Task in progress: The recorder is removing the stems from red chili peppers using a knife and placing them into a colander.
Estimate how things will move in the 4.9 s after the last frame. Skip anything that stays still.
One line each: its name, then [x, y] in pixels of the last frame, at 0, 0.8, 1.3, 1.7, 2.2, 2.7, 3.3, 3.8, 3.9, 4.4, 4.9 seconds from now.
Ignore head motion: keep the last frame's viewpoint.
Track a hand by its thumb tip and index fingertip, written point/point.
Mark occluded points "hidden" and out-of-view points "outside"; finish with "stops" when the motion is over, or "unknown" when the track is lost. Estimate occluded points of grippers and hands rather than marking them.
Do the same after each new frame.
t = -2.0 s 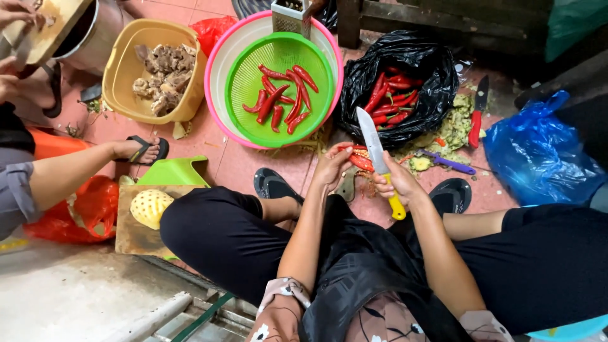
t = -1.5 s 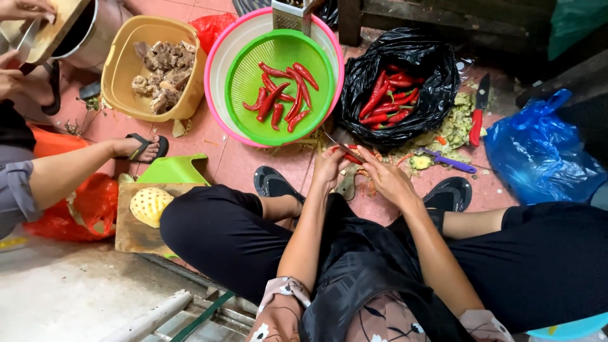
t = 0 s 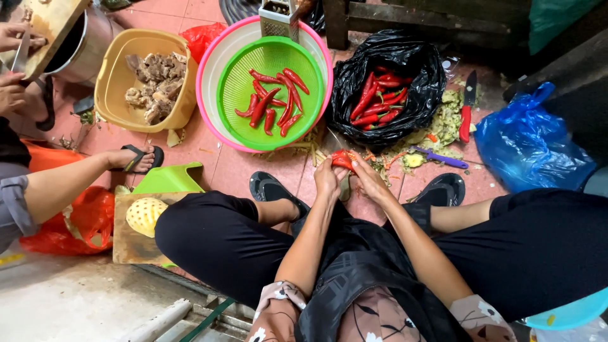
yellow-handled knife: [350, 158] [352, 157] [359, 167] [364, 165] [360, 162] [360, 160] [393, 155] [423, 150] [426, 170] [433, 160] [442, 149]
red chili pepper: [343, 161] [345, 160] [346, 162] [348, 160] [349, 160] [351, 161] [336, 151] [257, 94] [256, 100] [251, 128] [251, 128]
left hand: [328, 155]/[334, 156] [333, 157]/[338, 158] [332, 156]/[334, 162] [331, 155]/[336, 157] [334, 155]/[340, 156] [338, 156]/[344, 156] [316, 150]/[320, 151] [244, 75]/[232, 73] [259, 72]/[244, 69] [372, 109]/[365, 109] [398, 123]/[393, 128]
right hand: [355, 164]/[353, 155] [354, 161]/[354, 150] [360, 156]/[359, 155] [366, 158]/[359, 167] [360, 158]/[361, 155] [363, 157]/[362, 156] [405, 135]/[389, 162] [411, 146]/[420, 133] [409, 168]/[409, 167] [409, 169]/[409, 178] [418, 152]/[417, 146]

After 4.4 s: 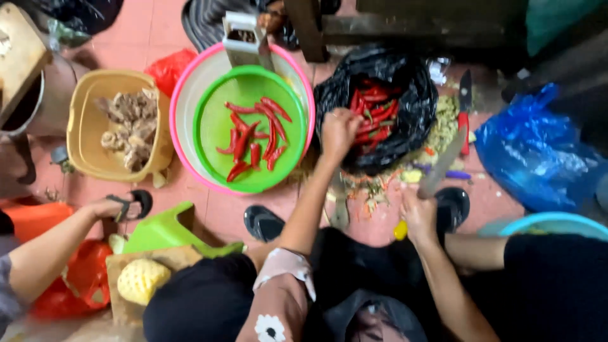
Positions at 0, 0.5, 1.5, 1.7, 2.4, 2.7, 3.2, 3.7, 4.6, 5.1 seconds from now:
yellow-handled knife: [432, 179] [442, 175] [376, 153] [364, 162] [361, 162] [363, 158] [362, 171] [342, 163] [346, 172] [362, 181]
long curved red chili pepper: hidden hidden [339, 147] [331, 157] [333, 165] [331, 171] [325, 166] [326, 159] [325, 161] [319, 161]
left hand: [362, 120]/[354, 120] [392, 120]/[387, 124] [330, 148]/[328, 146] [326, 159]/[321, 156] [331, 164]/[331, 163] [334, 169]/[332, 165] [333, 170]/[327, 160] [333, 163]/[334, 166] [326, 160]/[326, 162] [325, 166]/[323, 156]
right hand: [407, 189]/[408, 200] [415, 180]/[414, 170] [369, 177]/[383, 153] [360, 186]/[367, 160] [357, 185]/[363, 162] [356, 181]/[359, 164] [356, 186]/[354, 177] [356, 187]/[359, 172] [345, 192]/[342, 178] [349, 186]/[351, 183]

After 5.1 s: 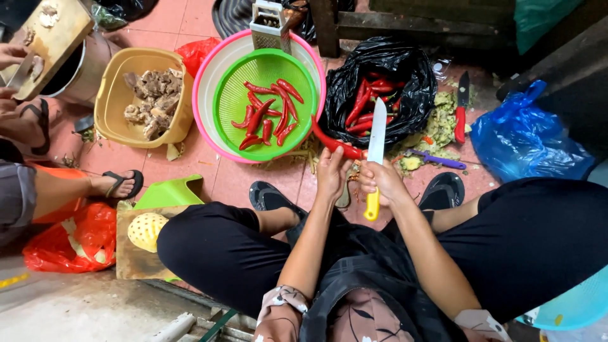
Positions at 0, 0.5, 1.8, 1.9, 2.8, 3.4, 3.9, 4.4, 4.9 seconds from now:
yellow-handled knife: [375, 157] [374, 153] [357, 174] [357, 175] [374, 164] [371, 155] [356, 171] [357, 167] [357, 155]
long curved red chili pepper: [334, 144] [340, 140] [298, 135] [300, 133] [333, 134] [319, 130] [327, 141] [332, 139] [341, 141]
left hand: [340, 148]/[339, 141] [344, 149]/[346, 133] [300, 139]/[305, 142] [302, 138]/[306, 141] [335, 152]/[334, 148] [324, 142]/[322, 138] [336, 152]/[334, 151] [343, 153]/[342, 149] [351, 157]/[348, 146]
right hand: [362, 161]/[364, 159] [358, 156]/[357, 158] [352, 182]/[367, 153] [354, 182]/[369, 153] [370, 168]/[389, 146] [378, 149]/[372, 143] [365, 154]/[356, 187] [365, 157]/[351, 158] [364, 158]/[360, 156]

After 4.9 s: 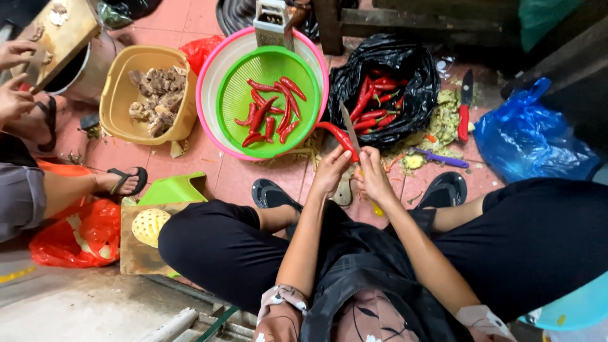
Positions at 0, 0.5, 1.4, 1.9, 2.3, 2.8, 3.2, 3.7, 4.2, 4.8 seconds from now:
yellow-handled knife: [357, 150] [354, 154] [367, 170] [342, 155] [359, 169] [347, 154] [340, 156] [347, 152] [364, 152] [391, 158]
long curved red chili pepper: [341, 137] [341, 139] [347, 152] [338, 158] [335, 159] [333, 157] [335, 156] [339, 155] [346, 152] [336, 141]
left hand: [351, 153]/[348, 141] [350, 155]/[348, 147] [346, 161]/[348, 157] [330, 148]/[331, 151] [329, 148]/[332, 146] [330, 147]/[330, 153] [320, 143]/[328, 149] [322, 146]/[333, 149] [323, 149]/[337, 146] [309, 139]/[320, 134]
right hand: [364, 153]/[360, 151] [362, 156]/[356, 159] [374, 151]/[363, 174] [354, 169]/[350, 162] [363, 154]/[367, 182] [355, 166]/[355, 149] [356, 170]/[351, 151] [356, 164]/[355, 147] [366, 154]/[365, 145] [398, 140]/[390, 172]

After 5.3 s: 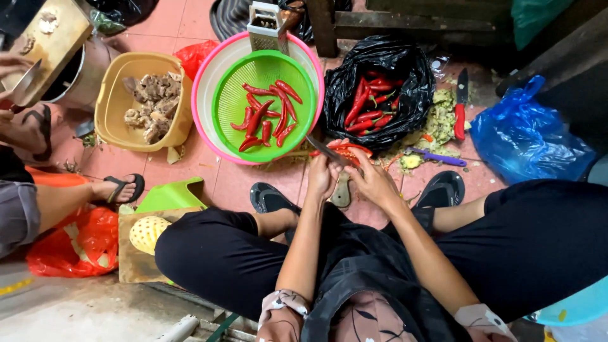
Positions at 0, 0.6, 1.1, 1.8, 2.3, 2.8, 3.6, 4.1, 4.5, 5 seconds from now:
yellow-handled knife: [337, 159] [339, 158] [382, 141] [394, 142] [417, 141] [414, 136] [420, 117] [428, 130] [430, 137] [437, 133]
long curved red chili pepper: [348, 150] [347, 150] [326, 149] [272, 132] stops
long slender red chili pepper: hidden hidden hidden hidden hidden hidden [372, 138] [397, 105] stops
left hand: [327, 145]/[336, 142] [319, 146]/[328, 148] [296, 151]/[308, 141] [306, 92]/[294, 81] [371, 115]/[373, 109] [380, 93]/[381, 82] [376, 114]/[371, 112] [366, 113]/[367, 102] [370, 107]/[372, 102] [385, 93]/[381, 96]
right hand: [349, 170]/[349, 150] [347, 171]/[344, 156] [385, 149]/[383, 132] [383, 164]/[391, 152] [402, 151]/[419, 138] [405, 147]/[428, 132] [399, 123]/[410, 120] [418, 136]/[429, 129] [420, 142]/[429, 135] [422, 138]/[425, 132]

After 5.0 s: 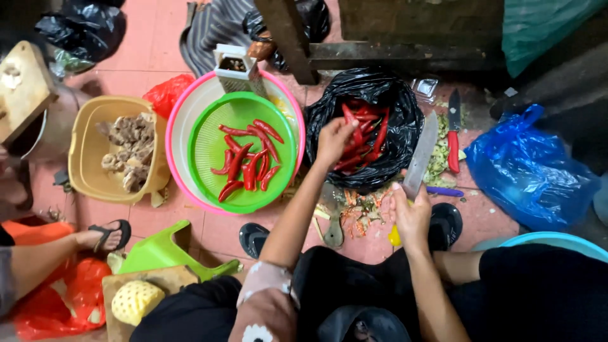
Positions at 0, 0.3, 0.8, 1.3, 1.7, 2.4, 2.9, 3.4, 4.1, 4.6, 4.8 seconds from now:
yellow-handled knife: [414, 179] [374, 192] [343, 219] [345, 227] [345, 216] [320, 245] [323, 243] [327, 240] [341, 223] [322, 238] [323, 237]
short red chili pepper: [351, 123] [339, 184] [313, 218] [320, 229] [308, 218] [265, 205] [268, 207] [272, 202] [305, 207] [308, 217] [307, 214]
left hand: [357, 124]/[353, 125] [328, 180]/[332, 181] [322, 225]/[323, 220] [317, 237]/[322, 234] [325, 235]/[313, 221] [257, 204]/[267, 199] [264, 203]/[270, 206] [280, 210]/[277, 202] [310, 222]/[303, 202] [314, 228]/[309, 208] [313, 226]/[308, 205]
right hand: [398, 186]/[402, 176] [352, 209]/[359, 196] [333, 237]/[332, 231] [334, 249]/[332, 246] [335, 231]/[337, 230] [318, 254]/[330, 222] [319, 252]/[331, 224] [326, 248]/[337, 223] [342, 218]/[339, 211] [331, 225]/[330, 258] [332, 223]/[331, 256]

